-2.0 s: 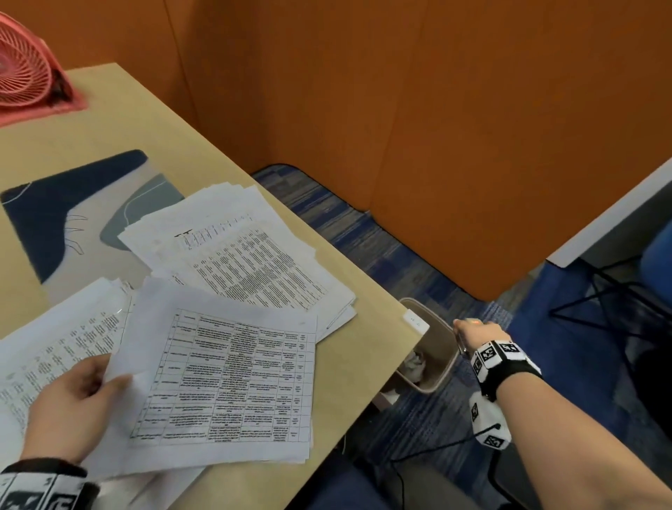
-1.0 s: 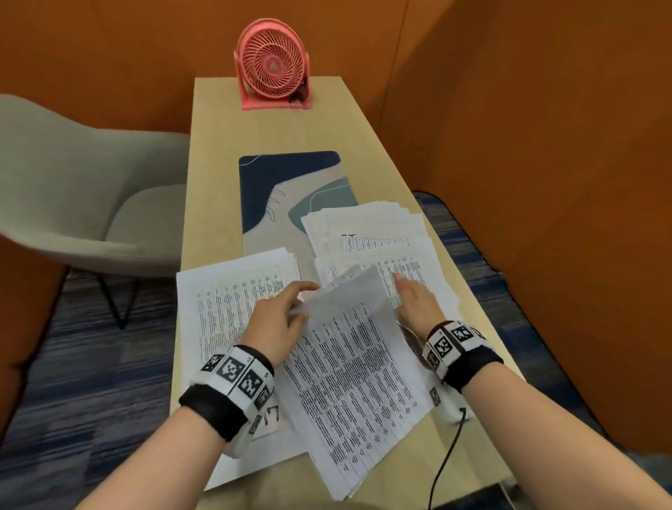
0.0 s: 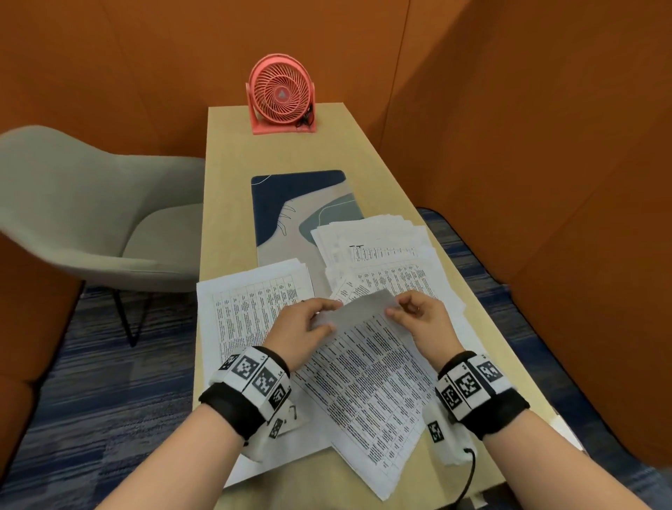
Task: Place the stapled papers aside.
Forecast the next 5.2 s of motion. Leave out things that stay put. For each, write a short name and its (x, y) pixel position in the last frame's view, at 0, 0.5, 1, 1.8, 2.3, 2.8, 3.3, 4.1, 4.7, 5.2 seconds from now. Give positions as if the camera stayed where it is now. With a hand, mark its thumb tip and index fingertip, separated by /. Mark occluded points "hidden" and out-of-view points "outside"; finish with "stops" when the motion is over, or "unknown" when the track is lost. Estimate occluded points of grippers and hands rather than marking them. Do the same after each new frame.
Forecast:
beige stapler: hidden hidden (435, 336) (435, 336) (435, 336) (422, 327) (407, 229) (380, 263) (391, 253) (343, 300)
set of printed papers with wide top margin: (370, 387) (345, 345) (276, 319) (309, 355) (347, 386) (358, 388) (369, 391) (369, 395) (362, 394) (314, 351)
left hand: (330, 321)/(342, 300) (296, 293)/(268, 250) (229, 289)/(220, 276) (247, 287)/(199, 260) (329, 296)/(327, 277) (333, 306)/(328, 315) (346, 307)/(345, 312) (352, 316)/(355, 312) (343, 315)/(345, 312) (280, 270)/(285, 277)
right hand: (385, 311)/(387, 308) (369, 314)/(379, 314) (324, 297)/(325, 280) (335, 300)/(337, 292) (351, 334)/(358, 329) (416, 336)/(428, 333) (384, 244)/(400, 231) (357, 285)/(378, 232) (369, 266)/(406, 222) (334, 320)/(339, 306)

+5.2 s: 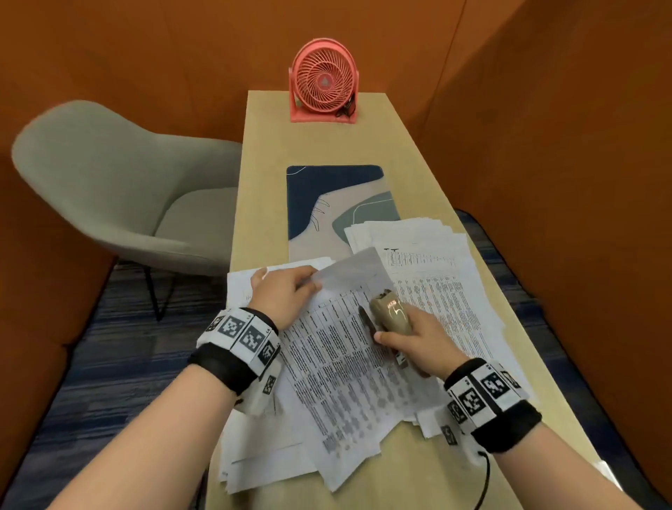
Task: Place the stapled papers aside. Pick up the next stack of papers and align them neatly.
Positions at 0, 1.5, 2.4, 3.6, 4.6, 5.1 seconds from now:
beige stapler: (395, 324) (488, 342) (486, 350) (520, 298) (407, 333) (399, 340)
set of printed papers with wide top margin: (346, 363) (309, 327) stops
set of printed papers with tables: (446, 315) (443, 323) (465, 318) (498, 306) (444, 392) (429, 410)
left hand: (318, 273)/(323, 281) (392, 320)/(397, 319) (408, 310)/(398, 322) (407, 296)/(361, 253) (368, 332)/(375, 337) (367, 342)/(374, 348)
right hand: (370, 333)/(377, 318) (464, 336)/(474, 344) (468, 345)/(475, 344) (491, 293)/(492, 290) (379, 338)/(392, 318) (365, 343)/(390, 327)

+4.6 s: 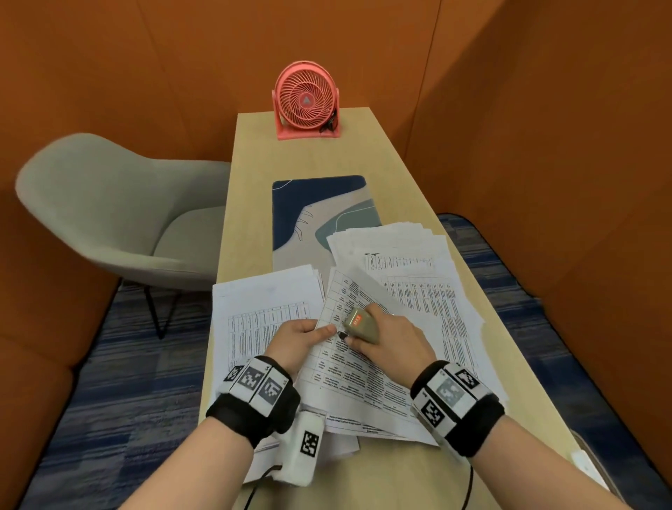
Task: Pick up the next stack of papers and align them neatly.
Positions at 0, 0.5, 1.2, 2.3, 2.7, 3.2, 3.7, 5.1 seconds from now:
beige stapler: (363, 327) (352, 332) (348, 339) outside outside (454, 336) hidden hidden
set of printed papers with tables: (362, 368) (360, 379) (347, 385) (365, 366) (371, 362) (361, 363) (353, 361) (306, 300)
left hand: (335, 330)/(340, 334) (333, 340)/(338, 344) (323, 357)/(331, 350) (332, 350)/(334, 337) (337, 336)/(337, 336) (320, 318)/(346, 279) (311, 311)/(332, 274) (246, 269)/(184, 224)
right hand: (343, 335)/(359, 315) (327, 339)/(352, 323) (322, 343)/(333, 307) (628, 471)/outside (656, 500)/outside (458, 346)/(459, 319) (376, 299)/(378, 284) (361, 283)/(357, 279)

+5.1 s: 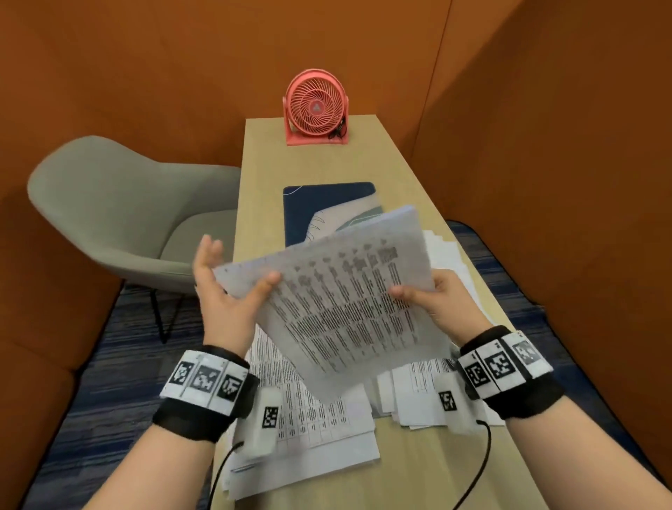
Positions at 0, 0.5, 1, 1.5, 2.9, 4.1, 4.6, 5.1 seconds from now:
beige stapler: hidden (467, 360) (467, 360) (467, 360) (455, 332) (393, 297) (394, 325) (346, 320)
set of printed papers with tables: (338, 307) (309, 321) (317, 356) (336, 396) (369, 400) (369, 422) (336, 368) (294, 336)
left hand: (283, 275)/(219, 230) (269, 302)/(261, 288) (267, 282)/(258, 274) (345, 309)/(350, 285) (354, 318)/(350, 333) (373, 328)/(368, 338) (319, 281)/(318, 297) (263, 336)/(236, 330)
right hand: (392, 290)/(386, 286) (351, 306)/(354, 291) (359, 294)/(362, 293) (355, 337)/(363, 342) (446, 341)/(460, 339) (374, 297)/(388, 260) (371, 322)/(376, 303) (335, 313)/(338, 320)

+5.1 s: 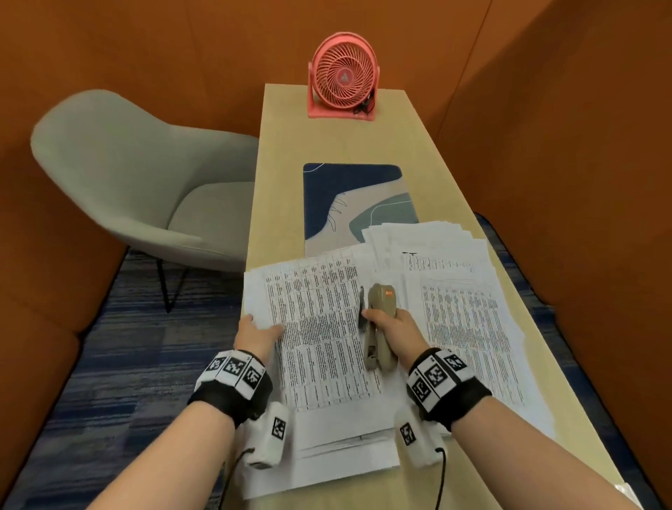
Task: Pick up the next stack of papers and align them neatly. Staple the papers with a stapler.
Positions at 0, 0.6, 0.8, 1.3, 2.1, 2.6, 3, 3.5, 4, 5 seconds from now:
beige stapler: (381, 325) (409, 325) (486, 338) (512, 369) (542, 328) (498, 317) (404, 337) (375, 333) (365, 344) (382, 352)
set of printed papers with tables: (320, 334) (315, 340) (297, 327) stops
set of printed papers with tables: (467, 331) (467, 331) (467, 331) (478, 345) (495, 335) (477, 375) (417, 399) (378, 405) (372, 408) (390, 423)
left hand: (282, 326)/(252, 316) (281, 333)/(245, 298) (358, 322)/(352, 296) (421, 335)/(403, 321) (419, 343)/(421, 332) (401, 309)/(403, 316) (359, 334)/(365, 334) (348, 327)/(357, 340) (342, 331)/(349, 342) (358, 339)/(355, 361)
right hand: (363, 311)/(366, 319) (391, 315)/(395, 325) (465, 326)/(475, 343) (492, 359)/(503, 369) (523, 313)/(525, 315) (472, 315)/(481, 305) (390, 344)/(392, 291) (352, 337)/(361, 298) (341, 349)/(348, 313) (356, 360)/(357, 319)

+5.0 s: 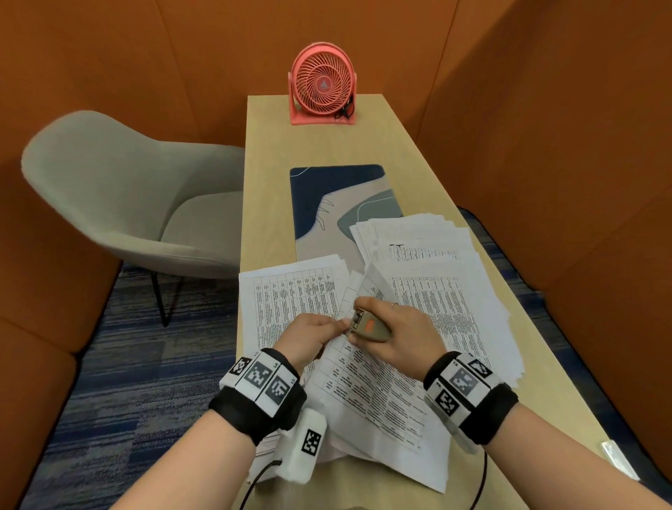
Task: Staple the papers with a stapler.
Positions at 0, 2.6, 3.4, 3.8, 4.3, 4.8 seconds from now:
beige stapler: (371, 327) outside (457, 337) hidden hidden hidden
set of printed papers with tables: (378, 379) (366, 352) (400, 365) (394, 363) (397, 375) (369, 291)
left hand: (349, 321)/(348, 341) (322, 317)/(331, 305) (360, 319)/(383, 282) (352, 315)/(373, 284) (374, 312)/(377, 300) (318, 266)/(229, 223)
right hand: (347, 336)/(346, 302) outside (462, 342)/(455, 315) (408, 298)/(418, 278) (396, 301)/(400, 287) (416, 272)/(414, 259)

